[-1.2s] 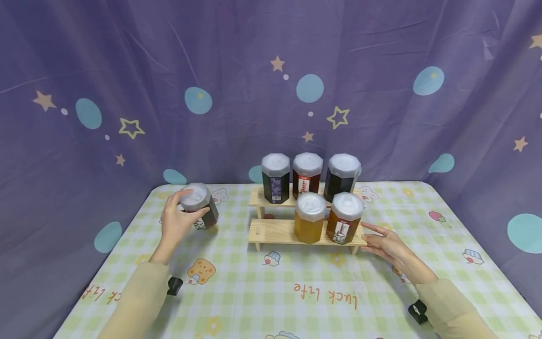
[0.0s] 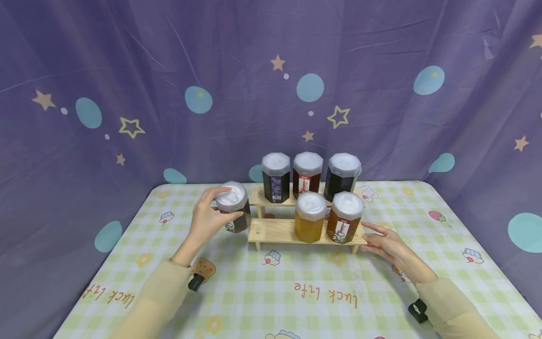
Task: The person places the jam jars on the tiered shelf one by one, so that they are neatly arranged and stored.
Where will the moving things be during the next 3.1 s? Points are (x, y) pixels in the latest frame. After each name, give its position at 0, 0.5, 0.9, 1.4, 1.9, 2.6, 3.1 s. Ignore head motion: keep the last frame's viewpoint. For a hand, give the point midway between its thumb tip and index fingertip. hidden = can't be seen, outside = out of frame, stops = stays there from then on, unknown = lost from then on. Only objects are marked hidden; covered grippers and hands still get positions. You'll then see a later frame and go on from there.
dark brown jam jar with silver lid: (235, 207) (248, 209) (256, 210) (265, 212) (270, 215) (272, 217) hidden
left hand: (230, 202) (244, 203) (252, 205) (261, 207) (267, 210) (270, 212) unknown

